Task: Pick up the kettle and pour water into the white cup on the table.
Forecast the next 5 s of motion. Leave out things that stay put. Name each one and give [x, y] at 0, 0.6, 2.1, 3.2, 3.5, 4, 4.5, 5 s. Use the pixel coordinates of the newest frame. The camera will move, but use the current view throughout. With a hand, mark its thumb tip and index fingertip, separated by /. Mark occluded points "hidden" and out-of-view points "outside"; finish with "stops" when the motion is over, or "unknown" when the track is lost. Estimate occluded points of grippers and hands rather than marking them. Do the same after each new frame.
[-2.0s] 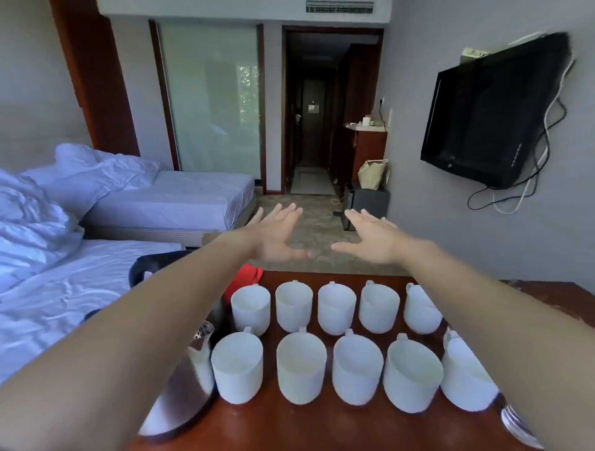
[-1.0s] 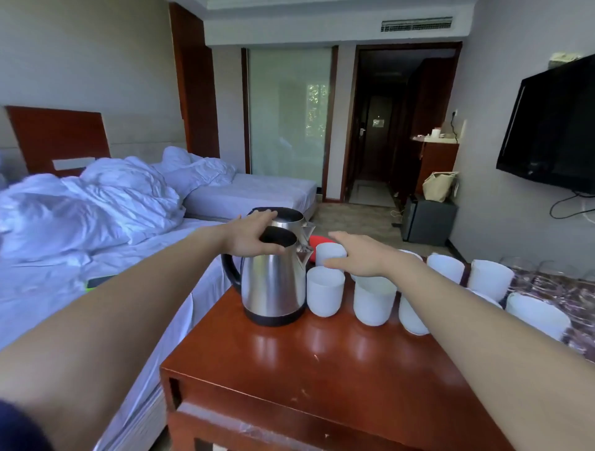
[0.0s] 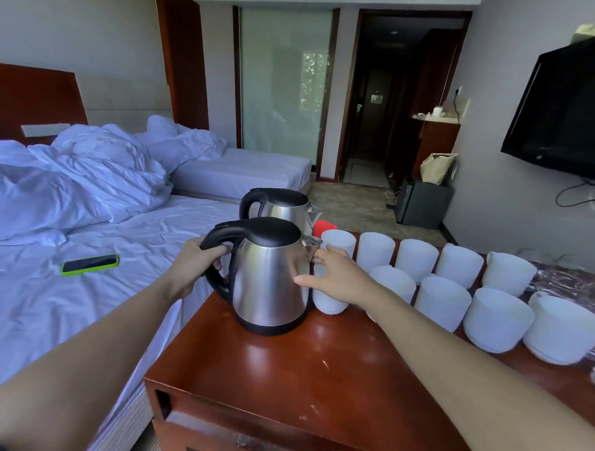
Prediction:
left hand: [229, 250]/[226, 252] [210, 242]/[202, 240] [248, 223]/[242, 222] [250, 213]/[241, 213] [248, 214]/[241, 215] [247, 214]/[238, 214] [243, 216]/[237, 215] [233, 228]/[229, 221]
right hand: [291, 278]/[302, 261] [292, 293]/[301, 264] [322, 313]/[309, 287] [314, 309]/[309, 274] [314, 308]/[307, 275] [312, 309]/[306, 274] [314, 311]/[302, 276] [312, 316]/[314, 268]

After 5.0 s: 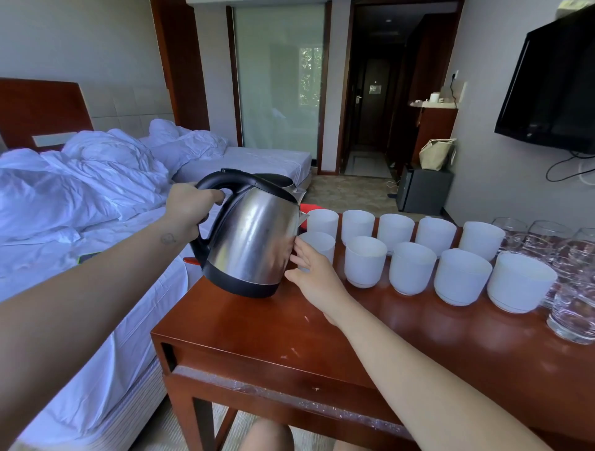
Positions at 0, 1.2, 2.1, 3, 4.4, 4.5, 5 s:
stainless steel kettle with black handle: [252, 237] [304, 253] [308, 235] [317, 240] [317, 246] [317, 246] [311, 243]
left hand: [219, 203]/[214, 196] [276, 215]/[268, 209] [286, 194]/[279, 183] [295, 198]/[289, 188] [293, 201]/[287, 188] stops
right hand: [290, 275]/[292, 235] [354, 295]/[351, 253] [357, 282]/[353, 247] [363, 284]/[358, 252] [360, 294]/[339, 268] [363, 294]/[341, 269] [360, 294]/[348, 258]

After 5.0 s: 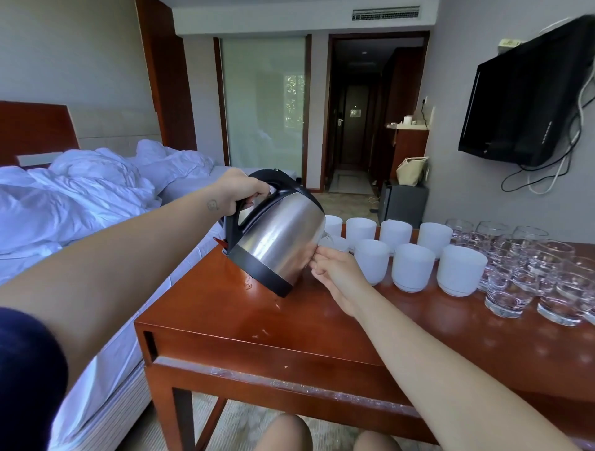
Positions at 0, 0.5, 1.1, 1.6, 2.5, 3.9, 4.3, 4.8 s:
stainless steel kettle with black handle: [277, 235] [275, 237] [275, 235] [297, 233] [328, 235] [323, 237] stops
left hand: [260, 200]/[252, 189] [259, 201]/[252, 191] [259, 200]/[249, 191] [280, 197]/[271, 190] [313, 199]/[304, 190] [309, 201]/[301, 192] [310, 200]/[299, 192] [313, 196]/[301, 188]
right hand: [319, 277]/[310, 249] [317, 279]/[306, 252] [316, 276]/[311, 247] [339, 277]/[338, 245] [367, 280]/[362, 249] [366, 284]/[359, 252] stops

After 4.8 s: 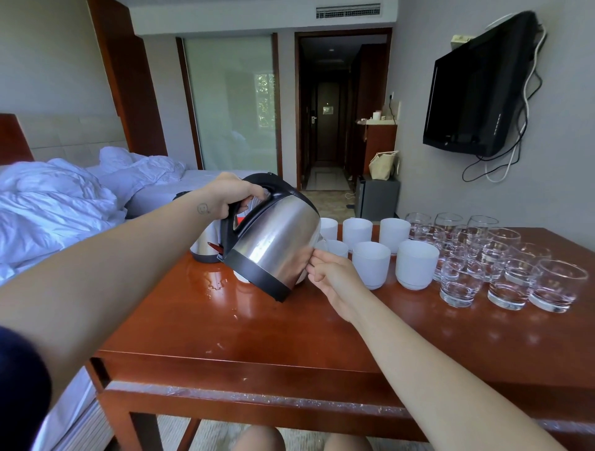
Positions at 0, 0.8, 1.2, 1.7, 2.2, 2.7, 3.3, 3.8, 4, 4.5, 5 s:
stainless steel kettle with black handle: [272, 239] [271, 241] [270, 239] [270, 240] [270, 238] [268, 234] [266, 232] [265, 231] [264, 232] [247, 228] [234, 231]
left hand: [263, 201]/[248, 194] [263, 202]/[248, 196] [264, 199]/[250, 194] [265, 197]/[254, 194] [266, 194]/[255, 190] [268, 191]/[257, 187] [267, 188]/[255, 186] [261, 189]/[251, 187] [254, 190]/[242, 188] [235, 185]/[220, 181] [229, 185]/[215, 184]
right hand: [317, 285]/[311, 253] [315, 287]/[310, 256] [315, 287]/[308, 255] [314, 286]/[307, 254] [312, 284]/[304, 254] [311, 283]/[303, 251] [308, 281]/[301, 250] [305, 280]/[304, 249] [303, 279]/[303, 247] [291, 280]/[289, 244] [275, 284]/[275, 248]

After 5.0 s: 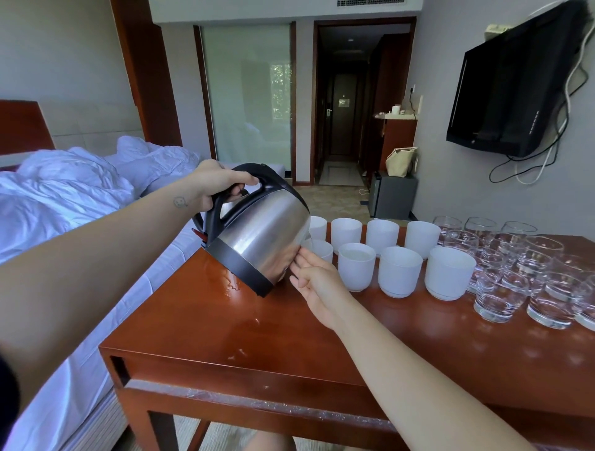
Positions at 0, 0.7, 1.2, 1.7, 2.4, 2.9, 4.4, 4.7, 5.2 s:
stainless steel kettle with black handle: [259, 232] [253, 229] [254, 229] [253, 228] [214, 227] [210, 233] [206, 235] stops
left hand: [256, 184]/[242, 183] [254, 181]/[241, 177] [257, 180]/[243, 176] [247, 179]/[233, 178] [206, 177]/[192, 176] [211, 185]/[200, 183] stops
right hand: [301, 290]/[300, 251] [293, 285]/[293, 250] [294, 285]/[293, 249] [295, 283]/[294, 247] [260, 280]/[260, 242] [254, 283]/[251, 250] [250, 287]/[241, 252] stops

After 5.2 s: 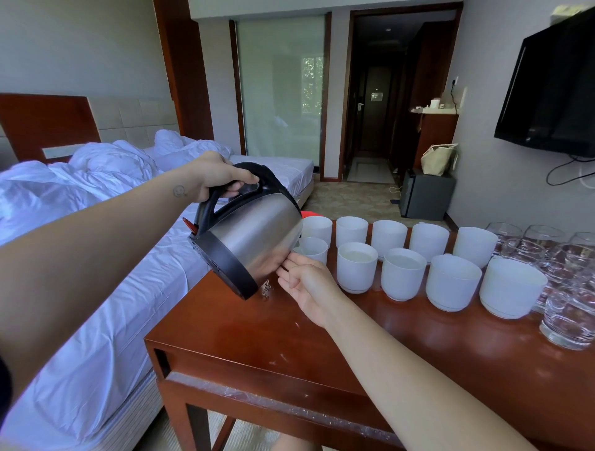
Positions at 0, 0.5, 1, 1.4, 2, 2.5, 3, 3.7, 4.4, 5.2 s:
stainless steel kettle with black handle: [249, 235] [249, 235] [260, 228] [297, 227] [387, 223] [405, 218] [402, 218] [395, 214] [396, 214] [400, 214]
left hand: [256, 183]/[249, 182] [254, 184]/[247, 182] [256, 176]/[242, 175] [297, 173]/[282, 172] [397, 169]/[383, 168] [425, 165]/[412, 164] [427, 163]/[413, 157] [424, 159]/[404, 160] [426, 161]/[410, 162] [425, 159]/[412, 162]
right hand: [293, 291]/[284, 254] [292, 290]/[283, 254] [303, 284]/[299, 243] [342, 287]/[340, 248] [430, 297]/[423, 252] [442, 297]/[437, 250] [431, 300]/[429, 252] [423, 298]/[423, 251] [424, 299]/[422, 252] [431, 301]/[429, 252]

